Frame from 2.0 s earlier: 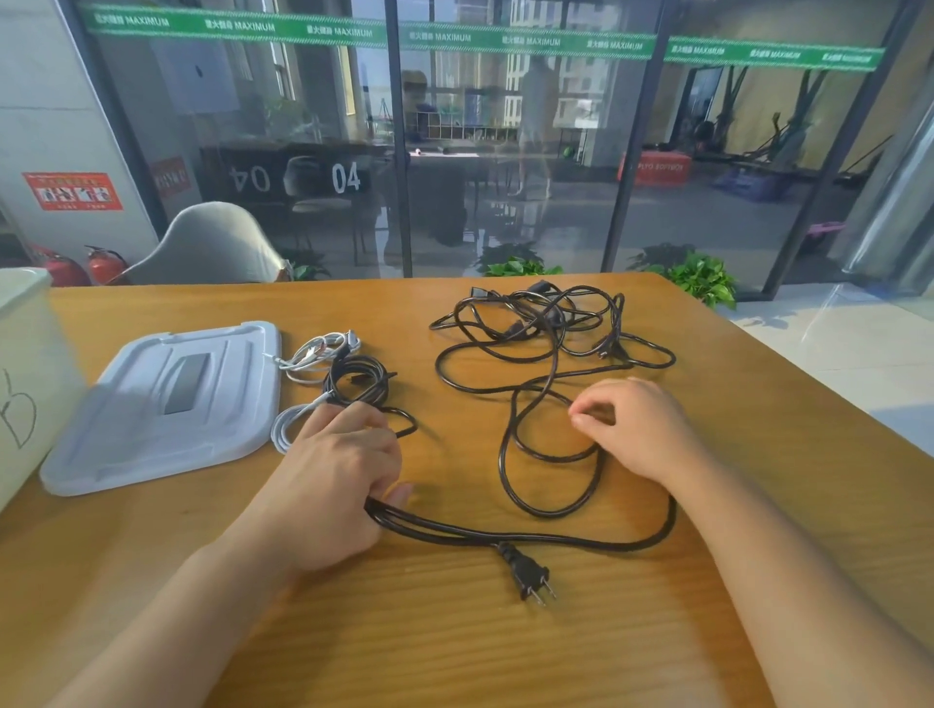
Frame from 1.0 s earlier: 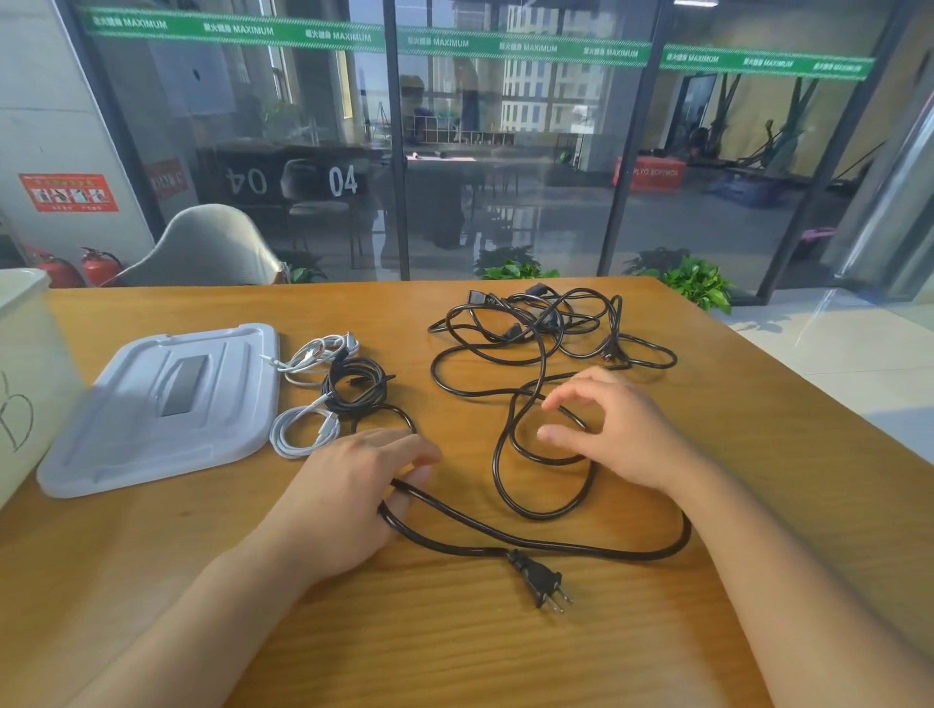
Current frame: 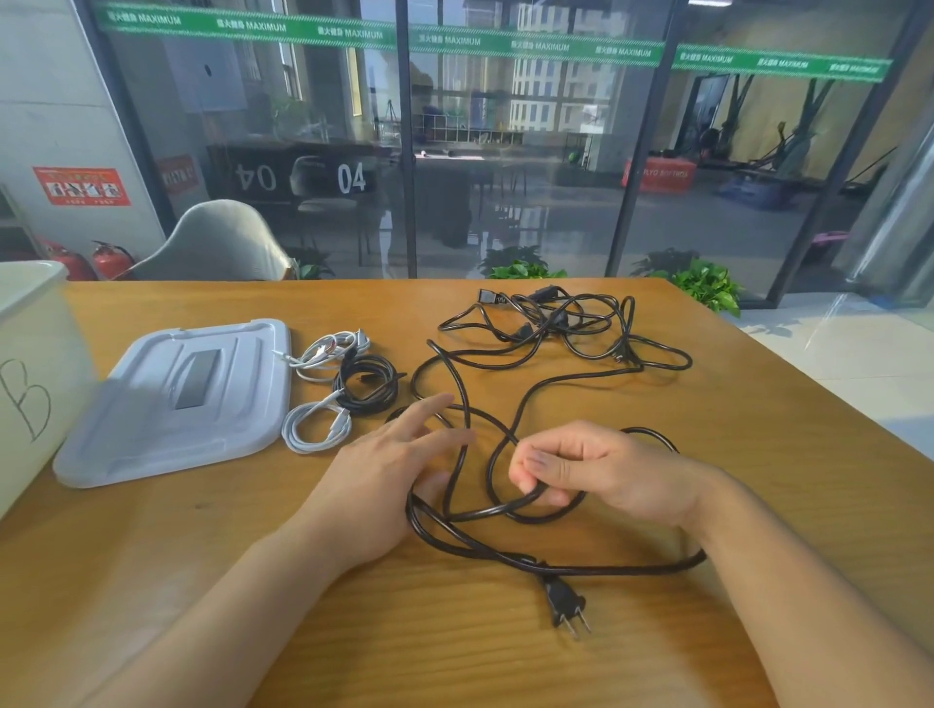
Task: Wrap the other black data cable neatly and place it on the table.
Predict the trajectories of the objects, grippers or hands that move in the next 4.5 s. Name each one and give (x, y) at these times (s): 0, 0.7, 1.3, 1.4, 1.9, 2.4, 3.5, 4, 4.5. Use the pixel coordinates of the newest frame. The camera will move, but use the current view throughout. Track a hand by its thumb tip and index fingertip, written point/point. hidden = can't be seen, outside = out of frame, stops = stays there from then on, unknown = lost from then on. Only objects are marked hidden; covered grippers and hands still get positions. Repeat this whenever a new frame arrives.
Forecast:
black power cable: (467, 438) (465, 425) (460, 441) (461, 435) (464, 437) (461, 435) (466, 456) (460, 471) (452, 471)
black power cable: (547, 566) (541, 575) (539, 580) (540, 579) (544, 582) (541, 581) (533, 589) (531, 586) (538, 578)
left hand: (452, 468)/(482, 430) (473, 494)/(468, 472) (471, 501)/(445, 379) (467, 499)/(450, 420) (470, 499)/(446, 453) (457, 489)/(436, 401) (449, 492)/(452, 366) (435, 492)/(433, 461) (420, 499)/(428, 465)
right hand: (518, 451)/(531, 493) (457, 408)/(466, 363) (474, 439)/(442, 448) (488, 435)/(453, 437) (509, 411)/(480, 411) (497, 419)/(490, 427) (489, 431)/(478, 435) (485, 467)/(474, 445) (509, 418)/(527, 386)

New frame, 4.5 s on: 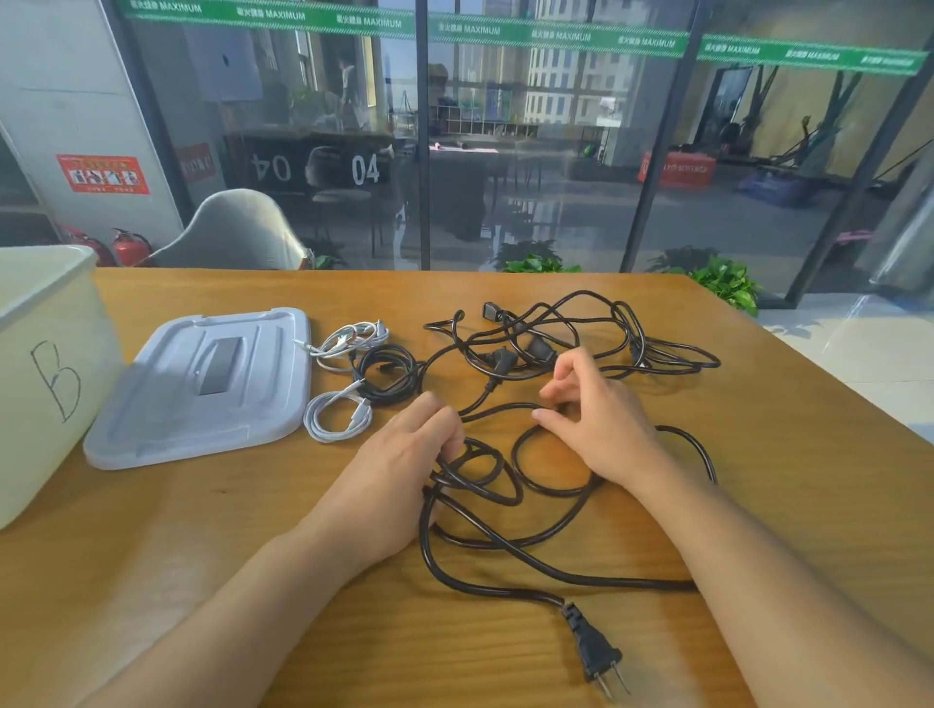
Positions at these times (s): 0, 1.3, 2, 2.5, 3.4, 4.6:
black power cable: (474, 464) (475, 435) (495, 404) (501, 394) (508, 431) (416, 443)
black power cable: (562, 574) (569, 510) (574, 523) (565, 526) (562, 528) (529, 538)
left hand: (442, 490)/(453, 458) (462, 474)/(468, 420) (433, 472)/(451, 417) (452, 449)/(443, 468) (446, 458)/(452, 419) (340, 315)/(426, 348)
right hand: (531, 412)/(550, 381) (603, 366)/(615, 324) (529, 423)/(528, 423) (525, 370)/(505, 363) (509, 417)/(510, 435) (451, 428)/(457, 470)

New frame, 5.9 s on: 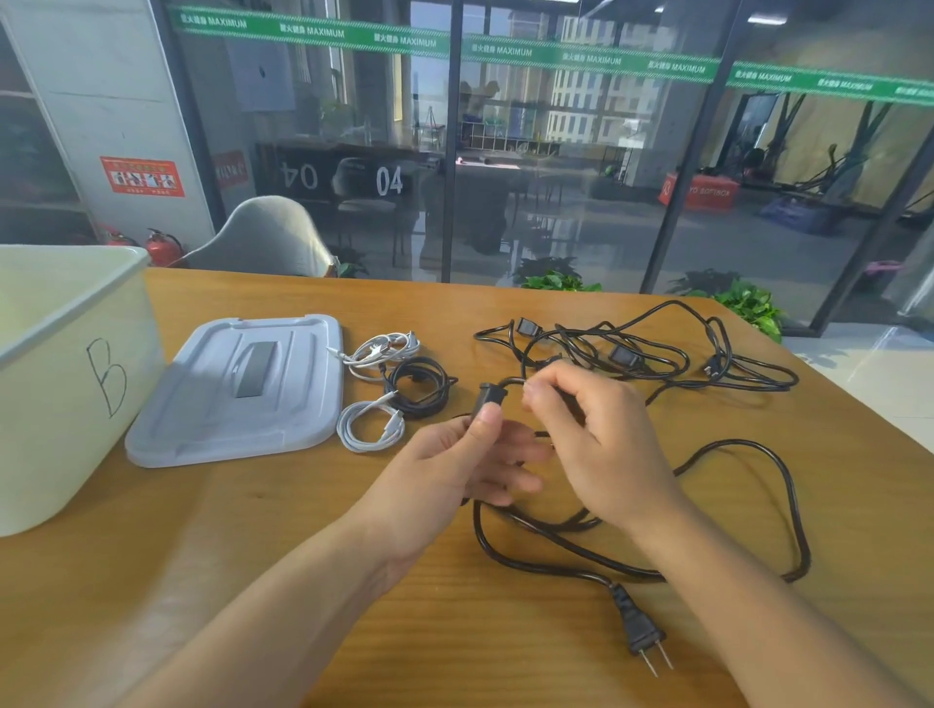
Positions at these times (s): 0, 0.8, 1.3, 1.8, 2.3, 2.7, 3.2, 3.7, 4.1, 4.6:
black power cable: (511, 423) (458, 418) (453, 428) (447, 418) (493, 463) (502, 457) (497, 446) (467, 420) (470, 433) (475, 443)
black power cable: (613, 565) (613, 565) (613, 565) (613, 565) (613, 565) (613, 565) (613, 565) (635, 567) (657, 551) (715, 538)
left hand: (493, 402)/(530, 437) (448, 366)/(488, 386) (455, 368)/(498, 419) (440, 348)/(468, 408) (501, 406)/(462, 468) (507, 428)/(503, 491) (478, 385)/(479, 446) (424, 343)/(418, 397) (432, 352)/(421, 410) (441, 362)/(422, 423)
right hand: (528, 380)/(527, 417) (483, 428)/(496, 479) (469, 447)/(486, 490) (481, 441)/(489, 490) (542, 367)/(505, 380) (517, 392)/(493, 391) (519, 400)/(506, 361) (540, 463)/(569, 483) (560, 426)/(532, 434) (527, 496)/(543, 507)

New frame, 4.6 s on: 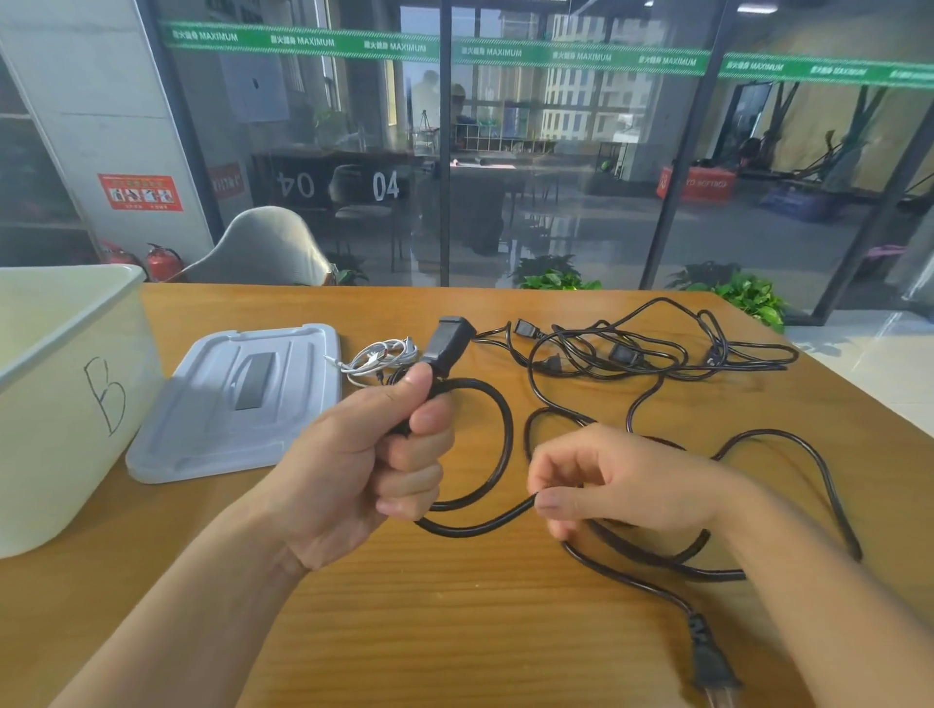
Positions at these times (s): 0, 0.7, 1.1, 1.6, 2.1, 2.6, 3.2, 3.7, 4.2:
black power cable: (470, 450) (491, 423) (484, 426) (447, 419) (452, 429) (485, 472) (468, 429) (468, 443) (445, 428)
left hand: (431, 370)/(414, 432) (491, 427)/(484, 479) (482, 405)/(479, 466) (451, 382)/(443, 447) (437, 368)/(441, 424) (475, 418)/(454, 477) (466, 411)/(457, 466) (482, 420)/(475, 471) (461, 394)/(439, 462)
right hand: (525, 500)/(542, 510) (522, 395)/(542, 445) (500, 427)/(510, 471) (465, 470)/(464, 493) (433, 523)/(452, 558) (560, 450)/(587, 471) (518, 437)/(505, 473) (480, 455)/(485, 497) (434, 516)/(440, 556)

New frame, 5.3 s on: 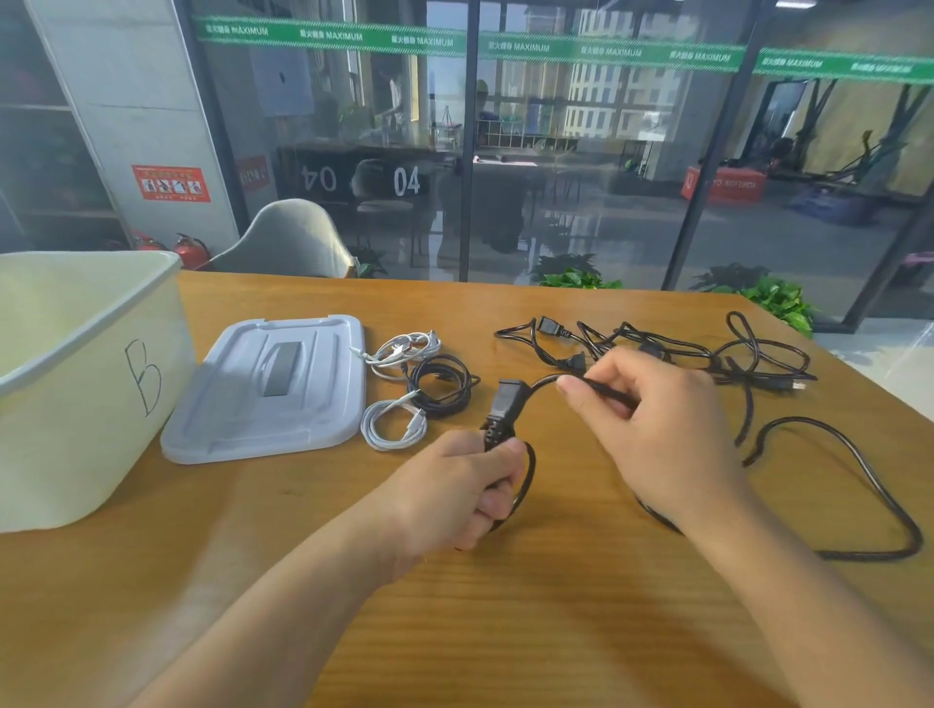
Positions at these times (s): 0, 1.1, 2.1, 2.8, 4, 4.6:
black power cable: (508, 453) (472, 418) (525, 474) (497, 429) (505, 440) (520, 425)
left hand: (522, 447)/(508, 476) (479, 380)/(482, 437) (534, 425)/(504, 483) (493, 397)/(490, 461) (495, 384)/(490, 446) (529, 422)/(511, 466)
right hand: (566, 378)/(586, 406) (477, 448)/(494, 508) (569, 428)/(597, 446) (527, 427)/(523, 462) (572, 427)/(592, 447) (578, 364)/(625, 390)

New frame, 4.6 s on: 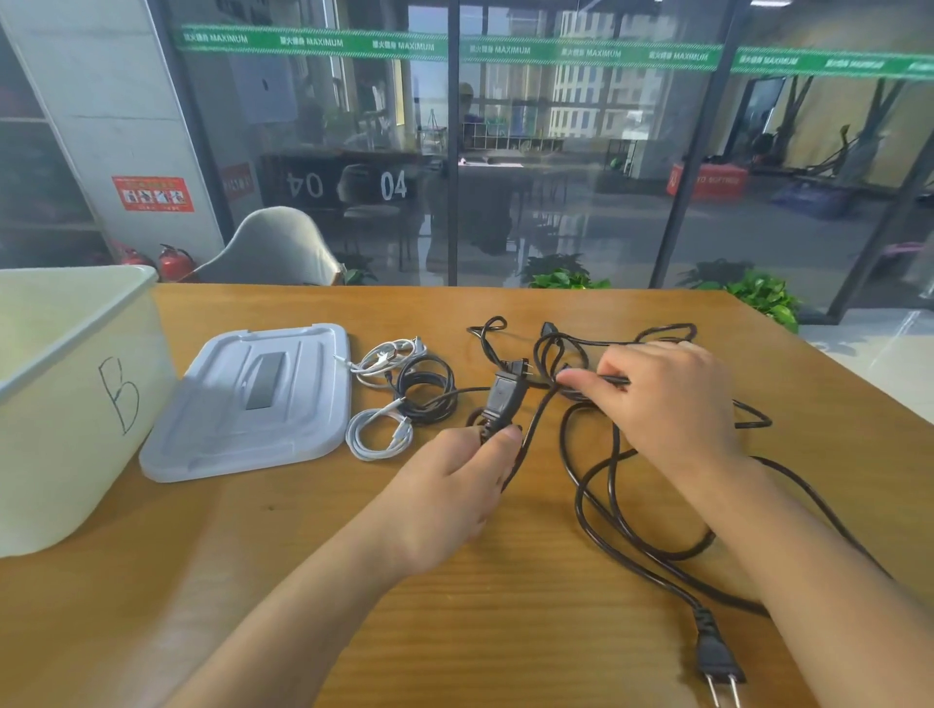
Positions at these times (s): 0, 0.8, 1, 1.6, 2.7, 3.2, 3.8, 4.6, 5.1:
black power cable: (504, 431) (469, 413) (453, 404) (445, 411) (466, 432) (458, 435) (459, 443) (468, 451) (460, 447)
left hand: (512, 429)/(495, 473) (494, 373)/(505, 432) (474, 384)/(480, 427) (461, 365)/(456, 437) (456, 385)/(428, 427) (441, 390)/(419, 426) (441, 393)/(415, 427) (450, 404)/(432, 444) (443, 400)/(423, 436)
right hand: (560, 367)/(609, 392) (495, 421)/(486, 424) (483, 432)/(475, 439) (451, 465)/(449, 478) (526, 457)/(563, 472) (550, 397)/(583, 368) (535, 393)/(507, 373) (517, 448)/(517, 375) (525, 456)/(507, 416)

